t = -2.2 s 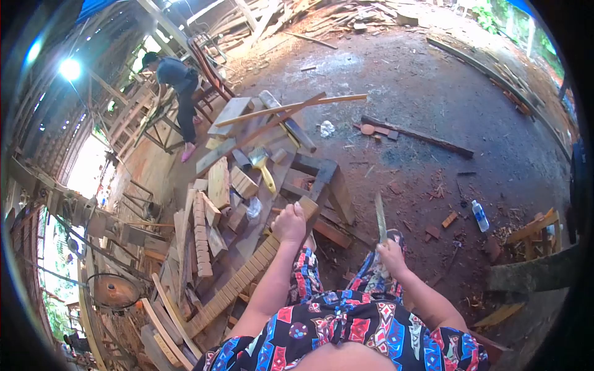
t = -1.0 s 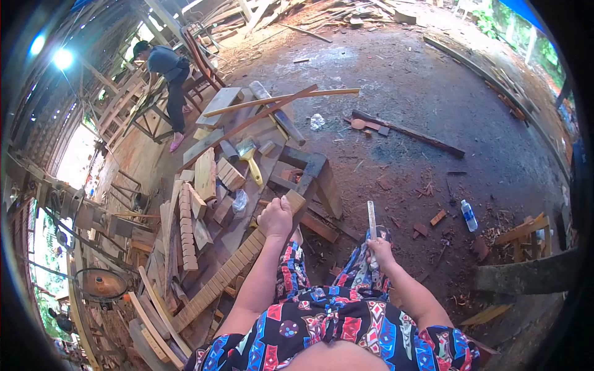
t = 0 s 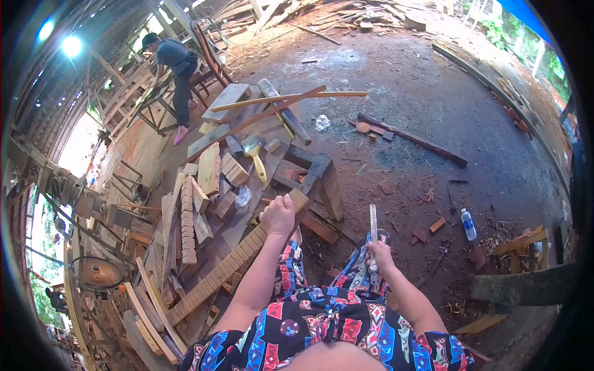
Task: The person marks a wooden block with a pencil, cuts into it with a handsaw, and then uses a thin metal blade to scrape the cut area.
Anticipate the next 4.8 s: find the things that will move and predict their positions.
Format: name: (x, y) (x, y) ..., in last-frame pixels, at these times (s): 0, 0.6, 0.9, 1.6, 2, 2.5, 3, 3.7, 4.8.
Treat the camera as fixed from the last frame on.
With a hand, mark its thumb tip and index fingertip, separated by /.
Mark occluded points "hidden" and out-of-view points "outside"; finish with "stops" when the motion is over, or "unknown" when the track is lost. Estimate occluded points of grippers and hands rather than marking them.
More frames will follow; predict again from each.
thin metal blade: (373, 224) (373, 224) (373, 224) (363, 216) (302, 201) (296, 203) (293, 198) (300, 206) (294, 199)
right hand: (370, 243)/(369, 247) (370, 243)/(369, 247) (371, 243)/(369, 246) (363, 238)/(363, 241) (321, 222)/(325, 221) (321, 229)/(323, 226) (314, 223)/(317, 220) (325, 232)/(328, 229) (319, 227)/(322, 222)

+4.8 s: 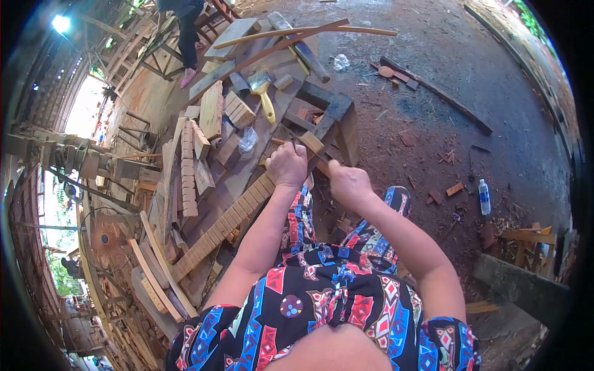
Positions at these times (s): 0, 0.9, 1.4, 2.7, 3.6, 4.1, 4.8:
thin metal blade: (306, 145) (318, 154) (319, 155) (306, 139) (315, 157) (308, 149) (315, 155)
right hand: (334, 180)/(338, 174) (342, 190)/(346, 184) (342, 189)/(346, 185) (327, 178)/(336, 174) (339, 186)/(344, 185) (333, 179)/(336, 176) (339, 186)/(342, 181)

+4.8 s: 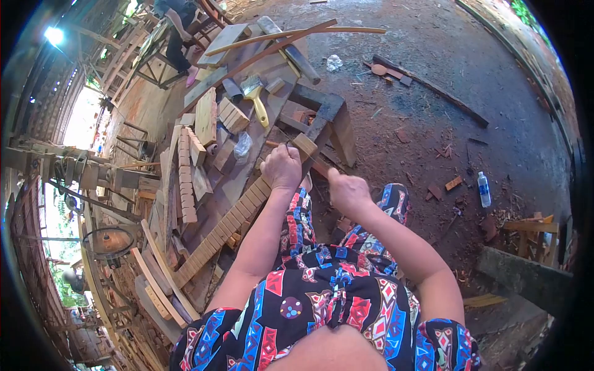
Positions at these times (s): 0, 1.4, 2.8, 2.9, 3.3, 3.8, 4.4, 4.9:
thin metal blade: (309, 156) (300, 149) (301, 161) (303, 161) (299, 156) (295, 150) (298, 154) (303, 160)
left hand: (290, 148)/(286, 153) (290, 147)/(285, 152) (282, 148)/(275, 146) stops
right hand: (334, 185)/(337, 181) (330, 181)/(330, 176) (320, 183)/(327, 179) (323, 185)/(328, 182) (323, 182)/(326, 179) (317, 176)/(319, 172) (323, 181)/(324, 176) (328, 188)/(329, 184)

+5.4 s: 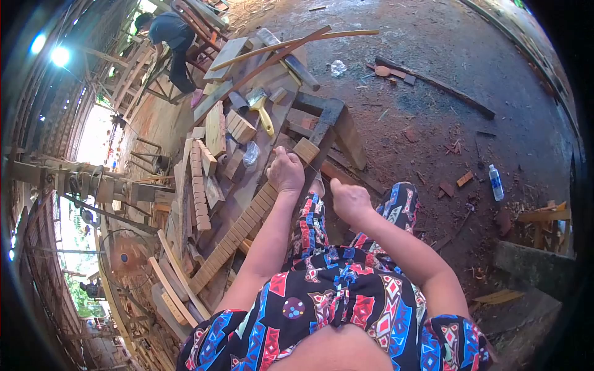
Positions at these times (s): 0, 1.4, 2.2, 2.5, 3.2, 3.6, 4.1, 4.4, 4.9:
thin metal blade: (313, 168) (314, 169) (308, 164) (305, 161) (319, 173) (314, 167) (301, 127) (306, 155) (309, 165)
right hand: (338, 195)/(338, 190) (339, 195)/(340, 190) (335, 190)/(334, 186) (331, 185)/(330, 179) (345, 198)/(344, 191) (340, 191)/(340, 187) (324, 164)/(335, 166) (330, 182)/(335, 180) (337, 190)/(337, 186)

